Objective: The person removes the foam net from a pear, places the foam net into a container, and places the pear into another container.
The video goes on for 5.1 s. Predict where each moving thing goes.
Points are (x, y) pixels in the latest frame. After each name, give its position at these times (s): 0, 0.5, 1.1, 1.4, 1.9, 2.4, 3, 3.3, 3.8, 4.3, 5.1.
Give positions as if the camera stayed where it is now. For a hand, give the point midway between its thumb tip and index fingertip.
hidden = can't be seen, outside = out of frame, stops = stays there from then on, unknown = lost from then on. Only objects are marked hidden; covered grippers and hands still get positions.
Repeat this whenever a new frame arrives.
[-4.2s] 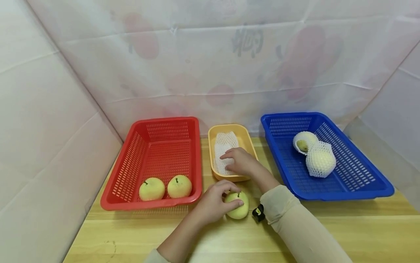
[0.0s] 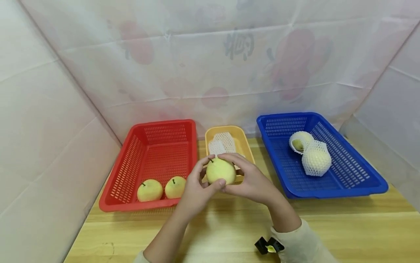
yellow pear: (220, 172) (194, 164) (177, 164) (148, 161) (138, 167) (143, 170) (145, 174) (145, 174) (143, 177) stops
left hand: (224, 169) (200, 158) (179, 159) (150, 155) (140, 163) (144, 166) (146, 171) (146, 167) (157, 155) (216, 170) (235, 186)
right hand: (220, 174) (195, 164) (184, 166) (189, 170) (191, 177) (191, 177) (190, 176) (190, 177) (197, 175) (265, 156) (321, 151)

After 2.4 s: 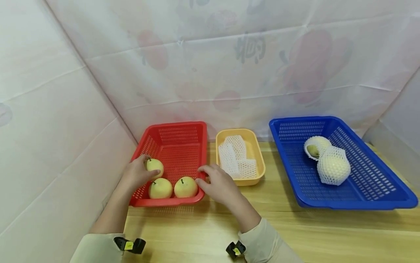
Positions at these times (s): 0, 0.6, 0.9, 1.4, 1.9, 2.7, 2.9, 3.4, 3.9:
left hand: (155, 165) (157, 170) (157, 166) (166, 155) (220, 172) (240, 190) (240, 193) (242, 194) (273, 195)
right hand: (198, 178) (198, 177) (197, 177) (203, 176) (272, 161) (338, 157) (337, 158) (338, 165) (338, 160)

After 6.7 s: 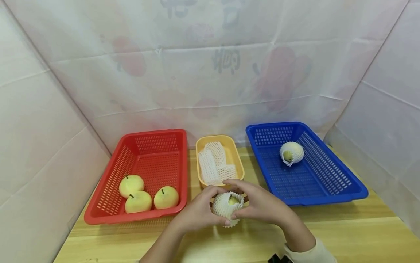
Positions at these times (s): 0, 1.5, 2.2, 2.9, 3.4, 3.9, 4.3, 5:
yellow pear: (228, 207) (228, 213) (227, 212) (225, 210) (225, 212) (225, 214) stops
right hand: (230, 201) (230, 211) (229, 214) (230, 213) (230, 212) (231, 213) stops

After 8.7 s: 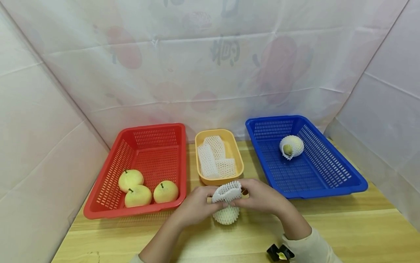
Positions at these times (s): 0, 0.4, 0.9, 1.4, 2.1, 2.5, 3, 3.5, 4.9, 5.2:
white foam net sleeve: (226, 202) (226, 201) (227, 199) (226, 195) (227, 190) (225, 185) (227, 182) (226, 178) (234, 165) (245, 153)
left hand: (233, 205) (233, 206) (233, 204) (232, 203) (226, 190) (223, 187) (223, 187) (223, 185) (231, 206) (230, 207)
right hand: (231, 201) (232, 201) (232, 199) (232, 200) (235, 197) (237, 193) (239, 188) (239, 180) (249, 168) (257, 155)

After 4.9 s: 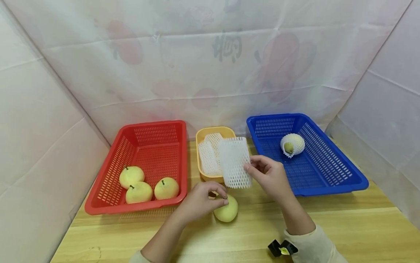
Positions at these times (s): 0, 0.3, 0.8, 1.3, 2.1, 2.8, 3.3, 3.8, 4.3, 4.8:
yellow pear: (226, 209) (224, 209) (223, 209) (222, 209) (223, 210) (222, 209) (222, 210) (223, 211) (225, 211) (227, 199)
white foam net sleeve: (235, 162) (245, 151) (232, 141) (224, 135) (214, 146) (217, 148) (216, 148) (216, 148) (219, 149) (219, 149)
left hand: (231, 203) (231, 205) (232, 205) (231, 204) (230, 207) (230, 207) (230, 207) (232, 207) (235, 212) (238, 196)
right hand: (250, 165) (258, 152) (240, 139) (232, 138) (220, 150) (218, 159) (218, 155) (222, 159) (223, 178) (225, 192)

